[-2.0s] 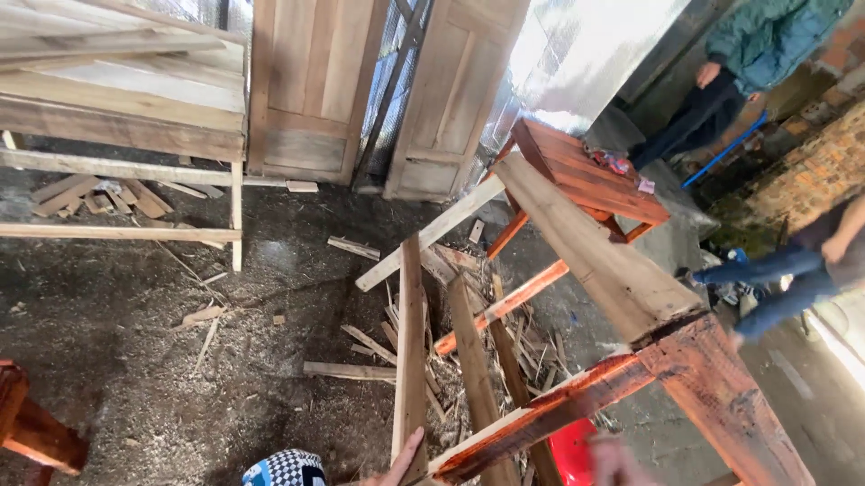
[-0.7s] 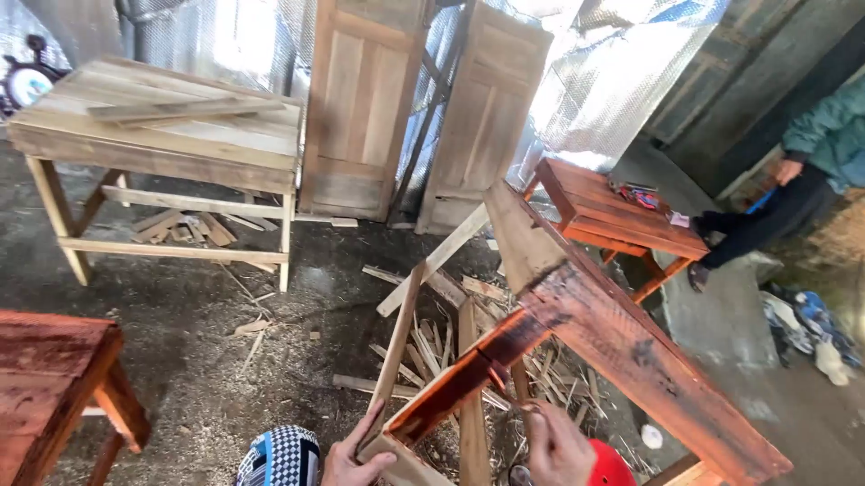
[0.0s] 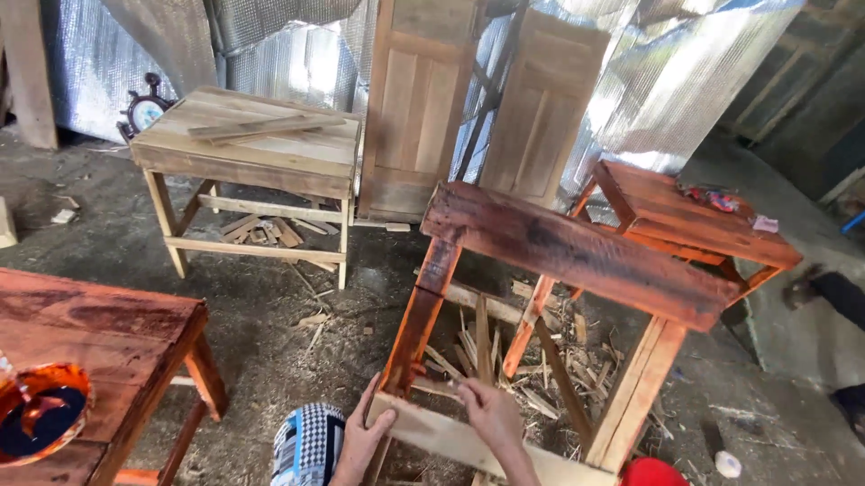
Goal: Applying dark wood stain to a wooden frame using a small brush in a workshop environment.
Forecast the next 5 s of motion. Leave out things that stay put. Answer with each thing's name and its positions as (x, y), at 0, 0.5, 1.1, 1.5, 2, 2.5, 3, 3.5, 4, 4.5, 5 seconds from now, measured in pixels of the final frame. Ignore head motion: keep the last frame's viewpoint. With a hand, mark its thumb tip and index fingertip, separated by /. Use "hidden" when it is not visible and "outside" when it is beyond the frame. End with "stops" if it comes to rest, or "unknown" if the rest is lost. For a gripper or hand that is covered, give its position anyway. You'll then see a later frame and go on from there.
small stain brush: (441, 379) (425, 389) (437, 349) (444, 347) (444, 355) (459, 310) (443, 337) (466, 328) (498, 320) (457, 342) (447, 364)
left hand: (396, 407)/(381, 374) (383, 398)/(384, 374) (373, 395)/(384, 375) (372, 394)/(385, 374) (374, 396)/(384, 376) (372, 399)/(383, 379) (369, 397)/(383, 377) (369, 395)/(383, 375) (367, 394)/(382, 375) (367, 388)/(385, 366) (368, 386)/(386, 365)
right hand: (458, 391)/(452, 397) (445, 380)/(441, 388) (457, 357)/(455, 376) (458, 350)/(461, 374) (463, 349)/(460, 365) (471, 323)/(463, 334) (460, 345)/(459, 361) (485, 331)/(477, 341) (517, 334)/(523, 353) (467, 354)/(460, 366) (471, 358)/(463, 368)

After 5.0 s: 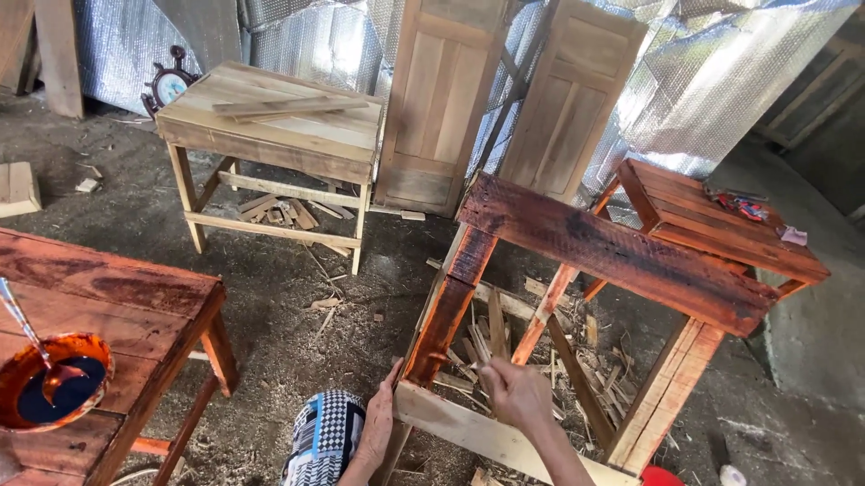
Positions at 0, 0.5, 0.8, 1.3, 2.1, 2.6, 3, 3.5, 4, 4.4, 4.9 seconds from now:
partly stained wooden table frame: (560, 317) (561, 314) (559, 317) (556, 317) (545, 322) (526, 312) (528, 310) (526, 308) (532, 313) (525, 312) (524, 319)
small stain brush: (464, 362) (457, 370) (446, 374) (462, 346) (694, 409) (649, 436) (714, 369) (717, 380) (698, 381) (634, 472) (646, 459)
left hand: (384, 377)/(401, 357) (385, 378)/(400, 357) (383, 378)/(400, 358) (383, 376)/(400, 359) (382, 376)/(395, 361) (364, 345)/(379, 341) (369, 349)/(388, 354) (365, 355)/(348, 335) (530, 458)/(519, 416) (521, 471)/(511, 418) (519, 469)/(508, 422)
right hand: (489, 358)/(479, 368) (479, 365)/(478, 383) (471, 367)/(476, 385) (478, 363)/(469, 377) (688, 435)/(667, 434) (634, 458)/(612, 459) (723, 385)/(714, 403) (735, 397)/(728, 419) (713, 394)/(706, 403) (665, 458)/(663, 453) (657, 459)/(653, 473)

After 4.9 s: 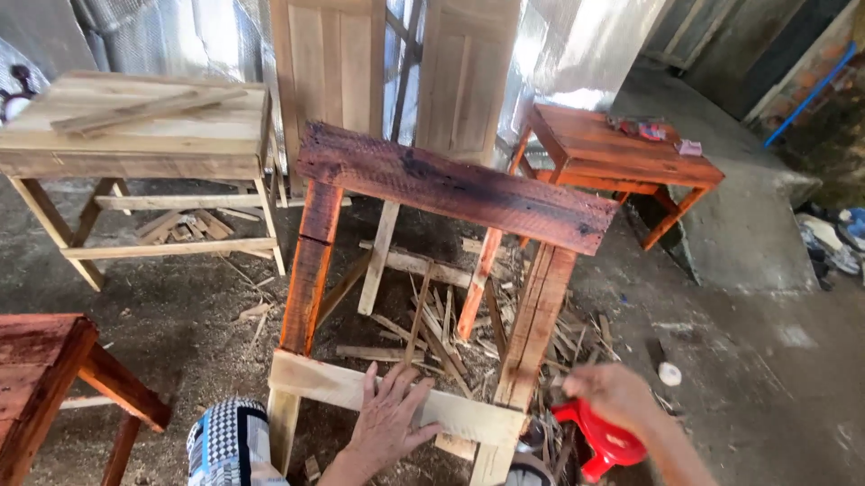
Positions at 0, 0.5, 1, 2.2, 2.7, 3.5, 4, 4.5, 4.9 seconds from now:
small stain brush: (556, 382) (583, 270) (586, 274) (579, 299) (594, 270) (580, 326) (530, 358) (470, 364) (470, 407)
left hand: (442, 425)/(427, 383) (442, 425)/(428, 384) (442, 426)/(428, 386) (439, 426)/(434, 380) (437, 428)/(432, 382) (437, 429)/(432, 382) (408, 440)/(408, 391) outside outside
right hand: (563, 380)/(564, 393) (599, 285)/(602, 310) (602, 294)/(608, 319) (586, 315)/(583, 327) (606, 291)/(605, 301) (583, 338)/(586, 363) (549, 376)/(544, 388) (486, 376)/(483, 391) (490, 420)/(486, 433)

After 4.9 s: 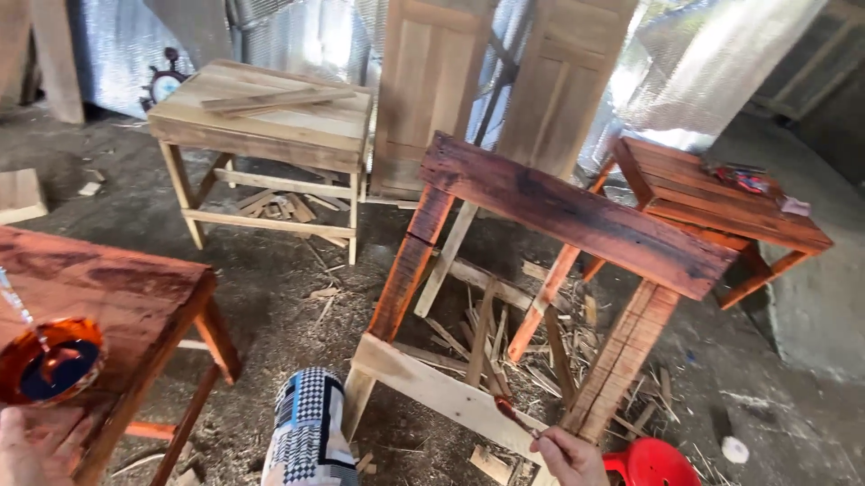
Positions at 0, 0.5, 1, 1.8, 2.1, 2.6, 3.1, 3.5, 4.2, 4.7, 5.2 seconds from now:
small stain brush: (522, 424) (510, 443) (507, 443) (517, 421) (501, 427) (503, 440) (526, 438) (549, 431) (552, 431) (561, 434) (614, 441)
stain bowl with spoon: (51, 362) (62, 360) (130, 342) (431, 393) (451, 401) (456, 401) (459, 403) (460, 401) (462, 399) (488, 399) (511, 401)
left hand: (15, 408)/(47, 409) (54, 373)/(53, 362) (121, 378)/(100, 332) (414, 421)/(394, 364) (439, 430)/(421, 364) (446, 431)/(428, 364) (450, 429)/(434, 367) (452, 426)/(437, 369) (454, 423)/(441, 367) (472, 414)/(455, 368) (480, 417)/(461, 373)
right hand: (541, 442)/(534, 454) (526, 458)/(521, 477) (523, 461)/(515, 470) (551, 447)/(545, 432) (544, 448)/(542, 434) (547, 459)/(544, 444) (573, 470)/(565, 464) (611, 455)/(605, 447) (606, 446)/(614, 456) (589, 479)/(578, 465) (641, 468)/(628, 453)

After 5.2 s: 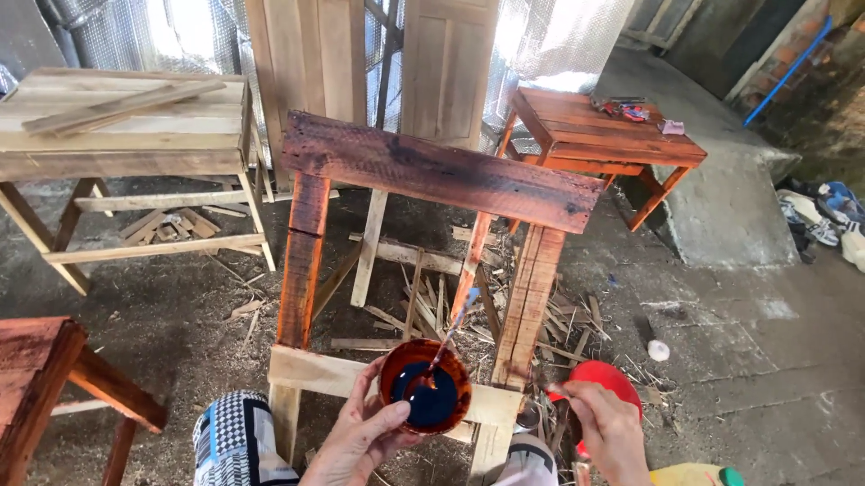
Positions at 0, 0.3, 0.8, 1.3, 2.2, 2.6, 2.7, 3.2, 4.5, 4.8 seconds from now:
small stain brush: (543, 386) (584, 254) (593, 254) (571, 302) (541, 329) (551, 302) (543, 369) (548, 346) (545, 379) (534, 391)
stain bowl with spoon: (424, 386) (408, 381) (393, 380) (386, 380) (378, 380) (379, 384) (379, 380) (383, 382) (398, 390) (396, 391)
left hand: (407, 405)/(386, 364) (394, 399)/(367, 360) (374, 398)/(351, 360) (367, 398)/(342, 360) (358, 397)/(335, 358) (359, 401)/(335, 362) (360, 401)/(335, 359) (363, 400)/(341, 359) (376, 408)/(354, 367) (375, 408)/(350, 365)
right hand: (570, 403)/(557, 393) (611, 282)/(598, 283) (615, 278)/(603, 271) (600, 305)/(575, 314) (584, 311)/(556, 319) (606, 320)/(565, 317) (579, 365)/(552, 364) (593, 355)/(550, 347) (572, 387)/(556, 383) (571, 395)/(557, 391)

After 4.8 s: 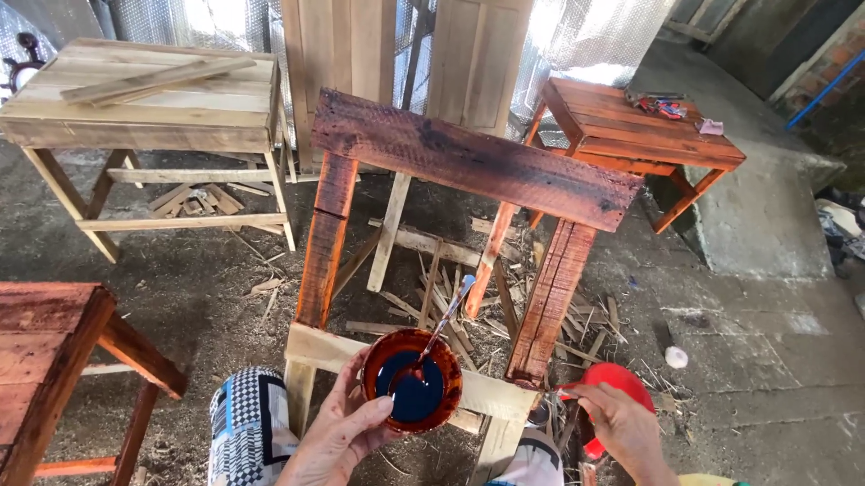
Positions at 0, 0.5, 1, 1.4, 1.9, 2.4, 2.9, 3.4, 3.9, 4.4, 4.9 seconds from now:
small stain brush: (549, 390) (558, 390) (608, 309) (602, 264) (609, 244) (627, 238) (593, 307) (573, 320) (568, 328) (589, 270) (586, 265)
left hand: (391, 396)/(367, 351) (385, 394)/(362, 350) (382, 391)/(360, 345) (383, 390)/(366, 347) (381, 388)/(365, 344) (388, 386)/(371, 343) (385, 385)/(369, 341) (399, 388)/(379, 343) (402, 386)/(384, 343) (392, 384)/(376, 342) (381, 381)/(364, 342)
right hand: (588, 397)/(573, 392) (604, 401)/(591, 391) (634, 324)/(617, 323) (627, 272)/(610, 276) (633, 268)/(624, 269) (658, 247)/(655, 246) (618, 313)/(600, 313) (591, 334)/(576, 331) (581, 341)/(566, 345) (616, 293)/(599, 291) (611, 281)/(600, 284)

